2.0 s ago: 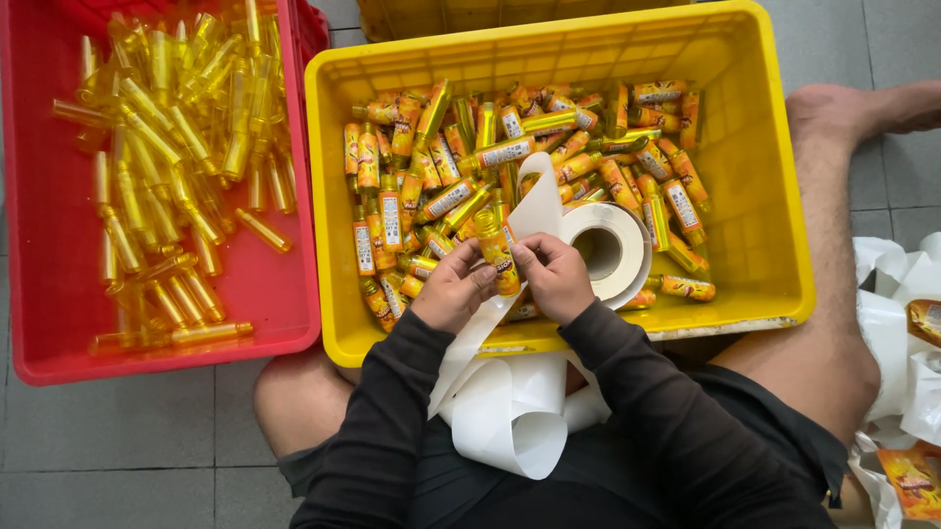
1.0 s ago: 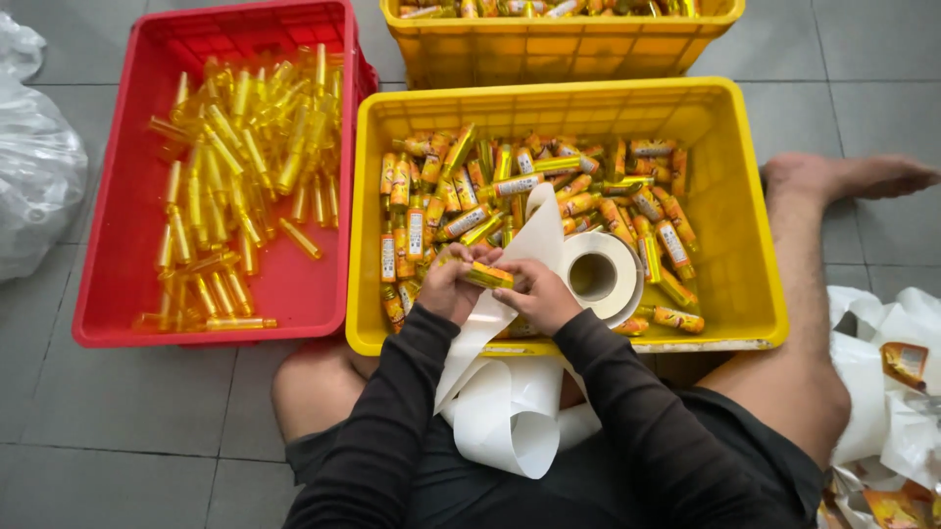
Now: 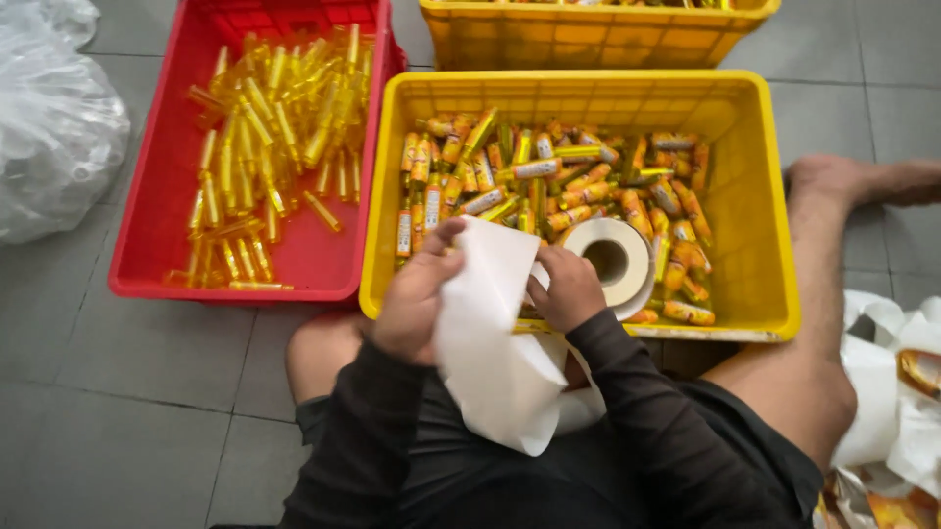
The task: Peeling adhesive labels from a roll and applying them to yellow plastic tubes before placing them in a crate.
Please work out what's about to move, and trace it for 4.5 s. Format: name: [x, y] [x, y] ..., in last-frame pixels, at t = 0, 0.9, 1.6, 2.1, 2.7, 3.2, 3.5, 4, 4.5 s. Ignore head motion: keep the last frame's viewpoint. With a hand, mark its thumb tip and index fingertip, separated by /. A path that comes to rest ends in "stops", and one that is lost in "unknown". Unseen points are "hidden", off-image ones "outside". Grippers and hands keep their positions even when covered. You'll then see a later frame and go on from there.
label roll with white backing strip: [604, 263] [610, 255] [604, 254] [601, 253] [585, 264] [586, 255] [601, 252] [600, 275] [628, 275]
orange adhesive label: hidden hidden hidden hidden hidden hidden hidden [699, 236] [281, 256]
left hand: [456, 259]/[457, 227] [253, 251]/[231, 226] [553, 322]/[572, 257] [577, 342]/[579, 326] [593, 313]/[578, 294] [586, 342]/[587, 306] [575, 352]/[573, 315] [435, 310]/[415, 257] [268, 270]/[209, 233]
right hand: [528, 279]/[529, 251] [586, 297]/[553, 274] [623, 323]/[611, 324] [649, 268]/[641, 238] [590, 323]/[584, 295] [593, 312]/[586, 308] [580, 320]/[569, 316] [742, 240]/[724, 207] [284, 270]/[288, 167]

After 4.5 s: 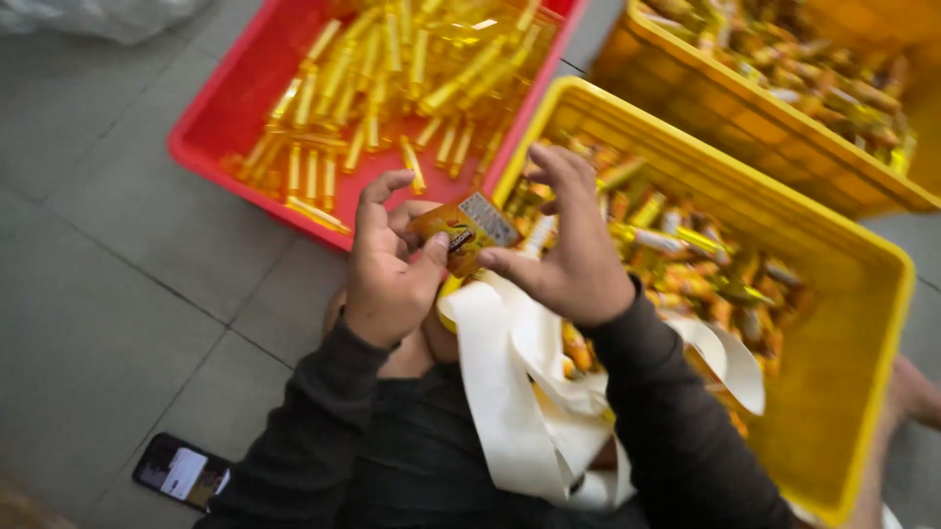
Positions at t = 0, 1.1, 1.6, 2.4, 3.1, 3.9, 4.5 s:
yellow plastic tube: [412, 162] [455, 150] [673, 294] [679, 296] [672, 294] [680, 296] [692, 295]
orange adhesive label: [468, 232] [675, 221] [722, 327] [709, 330] [701, 325] stops
left hand: [443, 240]/[407, 176] [463, 162]/[455, 150] [667, 303]/[663, 270] [663, 298]/[672, 276] [659, 292]/[670, 280] [663, 294]/[679, 287] [674, 296]/[692, 295]
right hand: [476, 255]/[536, 146] [684, 233]/[676, 242] [729, 335]/[727, 328] [708, 332]/[709, 328] [701, 328]/[703, 327] stops

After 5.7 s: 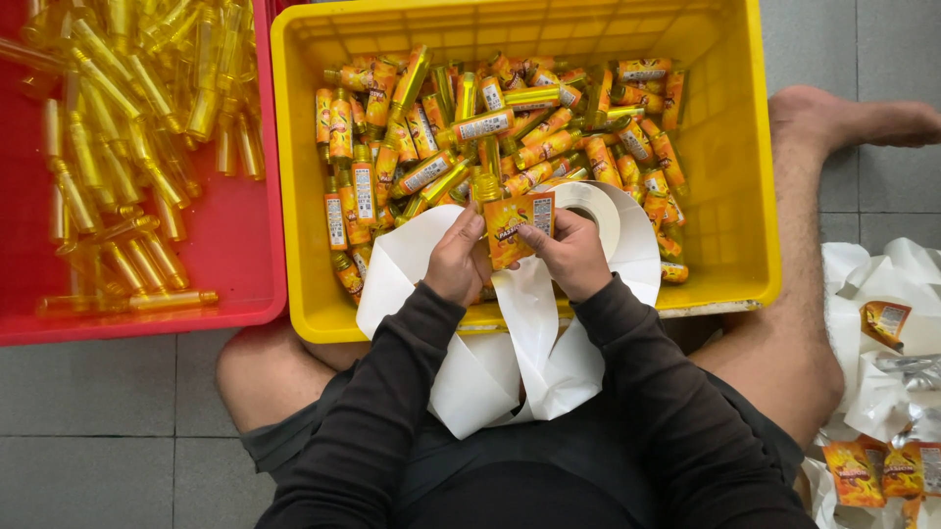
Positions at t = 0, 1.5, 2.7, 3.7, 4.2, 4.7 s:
orange adhesive label: [519, 229] [511, 231] [507, 229] [502, 231] [499, 233] [493, 220]
left hand: [479, 219]/[496, 188] [488, 216]/[494, 197] [485, 214]/[488, 192] [495, 227]/[487, 192] [485, 211]/[485, 199] [489, 226]/[471, 186]
right hand: [515, 230]/[521, 227] [535, 216]/[525, 232] [524, 226]/[518, 231] [524, 228]/[519, 228] [515, 234]/[514, 236] [516, 234]/[515, 231]

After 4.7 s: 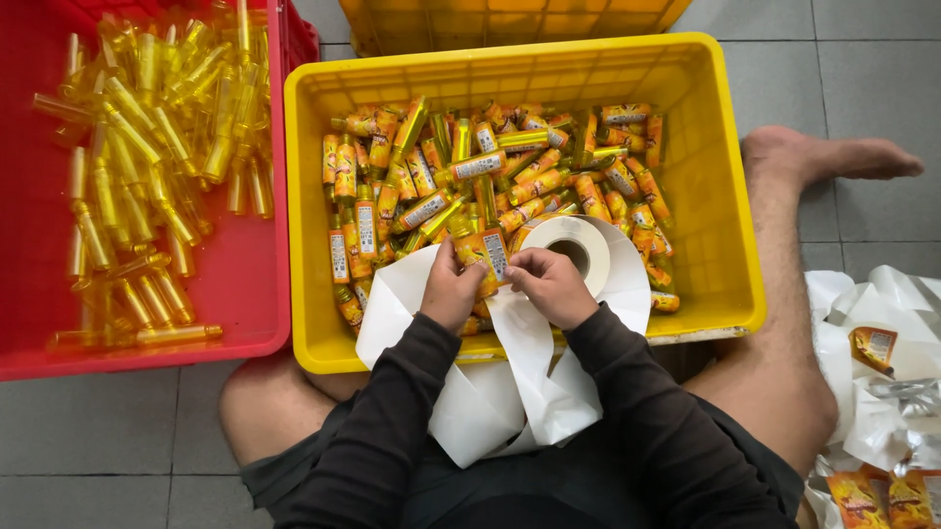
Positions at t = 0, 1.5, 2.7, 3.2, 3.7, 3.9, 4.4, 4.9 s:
yellow plastic tube: [472, 253] [477, 250] [476, 252] [489, 250] [496, 240] [537, 211] [571, 176] [571, 176]
left hand: [480, 266]/[463, 230] [480, 264]/[466, 229] [484, 251]/[492, 253] [493, 258]/[490, 246] [505, 265]/[495, 240] [513, 269]/[503, 248] [521, 298]/[522, 277] [483, 353]/[474, 345]
right hand: [505, 272]/[505, 270] [499, 284]/[508, 273] [482, 308]/[494, 291] [489, 289]/[510, 281] [498, 271]/[517, 266] [533, 235]/[551, 234] [590, 237]/[617, 207] [592, 278]/[615, 237]

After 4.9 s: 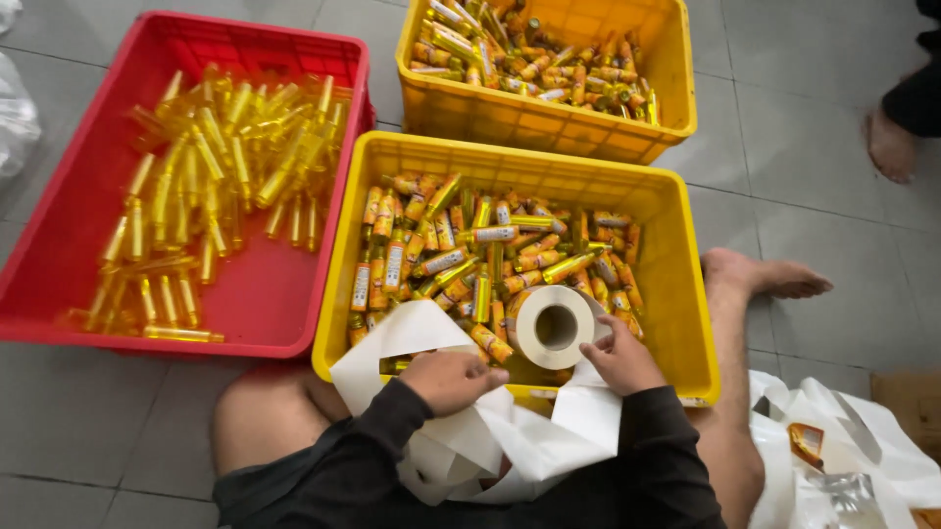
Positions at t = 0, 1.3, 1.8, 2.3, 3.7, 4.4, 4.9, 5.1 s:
left hand: [501, 377]/[485, 380] [530, 390]/[565, 304] [572, 390]/[580, 332] [573, 377]/[575, 318] [515, 333]/[527, 324] [509, 341]/[524, 330] stops
right hand: [581, 350]/[600, 321] [600, 345]/[588, 332] [602, 346]/[601, 348] [589, 353]/[587, 354] [521, 336]/[538, 316] [522, 343]/[530, 324] [519, 344]/[523, 330] [522, 341]/[517, 337]

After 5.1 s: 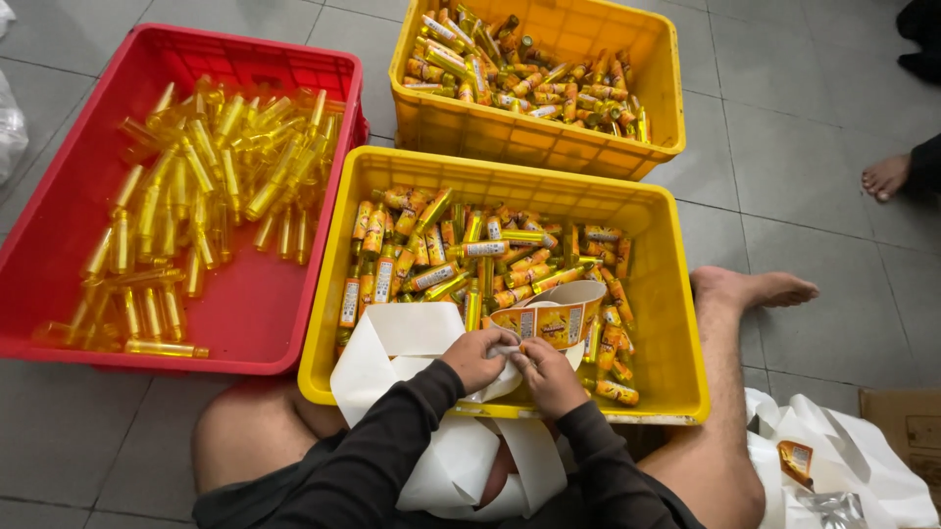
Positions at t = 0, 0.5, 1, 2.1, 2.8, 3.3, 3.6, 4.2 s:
label roll with white backing strip: [547, 329] [548, 328] [549, 341] [552, 349] [536, 342] stops
orange adhesive label: hidden hidden [549, 336] [571, 342] [373, 300] [352, 248] [420, 275] [577, 347]
yellow plastic tube: [303, 237] [303, 237] [303, 237] [303, 237] [303, 237] [303, 237] [303, 237] [283, 223]
left hand: [502, 358]/[516, 345] [501, 358]/[515, 343] [499, 360]/[513, 341] [501, 352]/[511, 312] [363, 328]/[316, 283] [258, 241]/[246, 216] [307, 251]/[290, 241] [286, 257]/[265, 252]
right hand: [516, 357]/[510, 353] [511, 359]/[515, 342] [515, 366]/[527, 337] [590, 332]/[580, 329] [383, 331]/[404, 294] [355, 251]/[365, 273] [426, 281]/[435, 301] [572, 363]/[577, 340]

